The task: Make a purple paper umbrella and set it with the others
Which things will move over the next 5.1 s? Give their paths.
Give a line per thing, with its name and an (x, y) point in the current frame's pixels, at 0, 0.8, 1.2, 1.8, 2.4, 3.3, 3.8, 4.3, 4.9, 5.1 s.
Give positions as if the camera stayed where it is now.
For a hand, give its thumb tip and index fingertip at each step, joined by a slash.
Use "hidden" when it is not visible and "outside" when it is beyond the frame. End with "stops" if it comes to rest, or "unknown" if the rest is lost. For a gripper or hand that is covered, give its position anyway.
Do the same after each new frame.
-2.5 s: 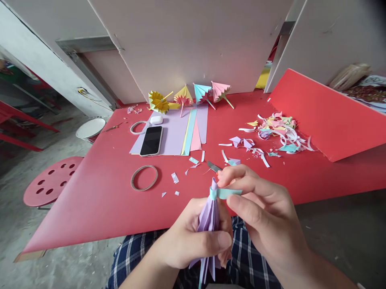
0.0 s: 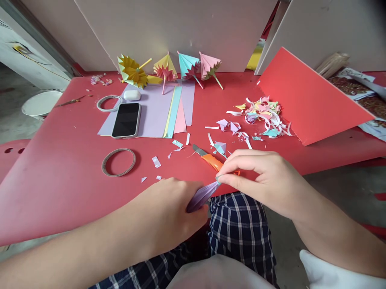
purple paper umbrella: (197, 201) (196, 191) (200, 185) (200, 189) (206, 201) (189, 191) (202, 189) (183, 184) (181, 171) (183, 161)
left hand: (201, 208)/(194, 221) (194, 198)/(185, 203) (189, 193)/(182, 196) (178, 191)/(182, 193) (181, 189)/(183, 196) (190, 195)/(179, 203) (179, 186)/(181, 193) (186, 188)/(179, 197) (185, 181)/(183, 151) (162, 177)/(153, 136)
right hand: (223, 175)/(222, 184) (216, 174)/(214, 180) (216, 173)/(213, 179) (215, 179)/(215, 184) (216, 198)/(218, 198) (221, 178)/(217, 183) (215, 188)/(219, 194) (212, 182)/(201, 168) (212, 165)/(206, 161) (218, 160)/(213, 156)

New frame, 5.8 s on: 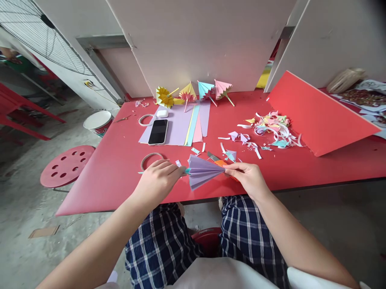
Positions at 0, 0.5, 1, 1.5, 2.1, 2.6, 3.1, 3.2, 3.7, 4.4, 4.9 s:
purple paper umbrella: (200, 172) (191, 179) (194, 178) (178, 167) stops
orange utility knife: (221, 164) (221, 164) (221, 164) (221, 164) (221, 164) (221, 164) (232, 165) (233, 165) (225, 178) (219, 174) (219, 174)
left hand: (182, 173)/(184, 171) (178, 181)/(181, 179) (174, 183)/(178, 181) (208, 176)/(206, 164) (198, 172)/(200, 173) (204, 171)/(204, 173) (202, 169)/(203, 172) (201, 168)/(202, 172) (203, 165)/(202, 169) stops
right hand: (225, 170)/(224, 166) (220, 174)/(218, 170) (219, 174)/(219, 171) (211, 169)/(208, 167) (212, 169)/(207, 168) (215, 168)/(211, 169) (226, 166)/(221, 158) (228, 167)/(223, 159) (220, 177)/(217, 178) (215, 180)/(213, 167) (215, 181)/(213, 167)

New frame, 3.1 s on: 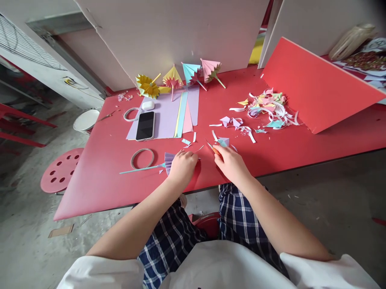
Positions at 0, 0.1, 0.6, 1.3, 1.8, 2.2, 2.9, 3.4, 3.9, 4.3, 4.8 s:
purple paper umbrella: (169, 163) (169, 163) (168, 161) (169, 161) (169, 161) (169, 161) (169, 161) (169, 162) (169, 162) (165, 161) (169, 154)
orange utility knife: (218, 154) (219, 153) (211, 168) (206, 164) (206, 164) (205, 164) (203, 162) (203, 163) (205, 167) (228, 157) (239, 153)
left hand: (194, 160)/(195, 163) (192, 159)/(194, 163) (193, 156)/(194, 160) (194, 156)/(194, 160) (194, 156)/(194, 162) (193, 156)/(194, 162) (194, 155)/(193, 162) (194, 156)/(193, 162) (194, 156)/(194, 160) (193, 157)/(194, 157) (183, 146)/(189, 139)
right hand: (217, 155)/(212, 147) (219, 155)/(214, 147) (211, 167)/(209, 167) (207, 170)/(204, 157) (207, 171)/(205, 157) (208, 171)/(205, 157) (208, 174)/(204, 155) (208, 176)/(203, 155) (210, 179)/(205, 161) (226, 161)/(223, 145) (205, 154)/(202, 141)

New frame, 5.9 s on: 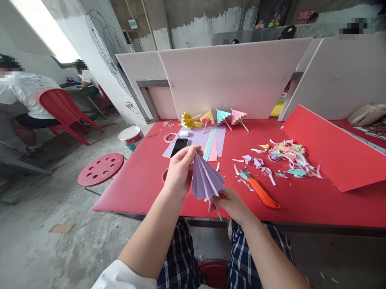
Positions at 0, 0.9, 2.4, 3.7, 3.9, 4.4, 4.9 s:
purple paper umbrella: (206, 179) (213, 171) (217, 151) (222, 140) (224, 141) (228, 141) (233, 141)
left hand: (195, 147)/(199, 149) (198, 156)/(200, 151) (205, 151)/(198, 144) (224, 169)/(228, 174) (226, 169)/(230, 175) (228, 171)/(230, 181) (232, 173)/(235, 180)
right hand: (209, 197)/(208, 203) (217, 185)/(214, 188) (223, 163)/(220, 167) (224, 154)/(219, 156) (224, 154)/(221, 155) (228, 153)/(226, 154) (232, 150)/(231, 152)

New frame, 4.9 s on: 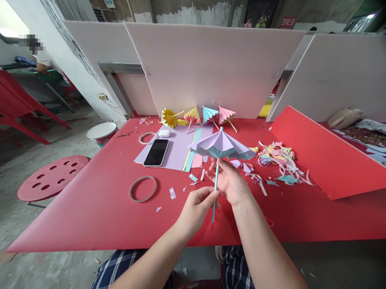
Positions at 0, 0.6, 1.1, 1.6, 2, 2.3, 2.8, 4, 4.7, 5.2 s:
purple paper umbrella: (220, 147) (212, 144) (203, 139) (189, 134) (218, 147) (222, 149) (214, 149) (175, 184) (206, 156) (222, 146)
left hand: (219, 190)/(223, 198) (214, 187)/(217, 195) (208, 185)/(203, 187) (195, 174)/(200, 174) (211, 185)/(217, 188) (212, 187)/(219, 188) (211, 184)/(218, 186) (167, 164)/(175, 166) (167, 166)/(176, 168) (217, 193)/(222, 197)
right hand: (219, 159)/(218, 161) (219, 158)/(207, 160) (217, 159)/(208, 161) (215, 161)/(208, 164) (220, 159)/(213, 161) (219, 161)/(215, 162) (213, 163)/(207, 165) (187, 196)/(188, 198) (207, 169)/(207, 175) (219, 161)/(217, 163)

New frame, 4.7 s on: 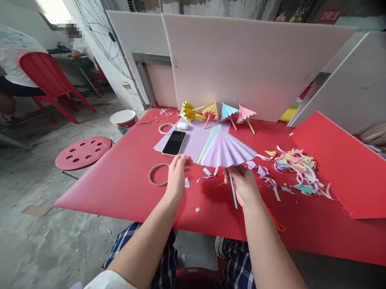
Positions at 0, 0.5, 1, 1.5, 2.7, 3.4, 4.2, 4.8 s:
purple paper umbrella: (226, 152) (243, 144) (236, 144) (196, 169) (180, 169) (194, 158) (193, 180) (199, 159)
left hand: (188, 155)/(195, 159) (233, 188)/(236, 193) (230, 184)/(229, 197) (181, 150)/(192, 147) (167, 148)/(174, 152) (156, 155)/(155, 145) (260, 251)/(273, 256) (223, 202)/(222, 197)
right hand: (226, 164)/(225, 170) (238, 158)/(236, 160) (235, 159)/(228, 161) (205, 178)/(204, 183) (205, 186)/(211, 198) (225, 174)/(222, 176) (254, 196)/(248, 194) (227, 209)/(222, 203)

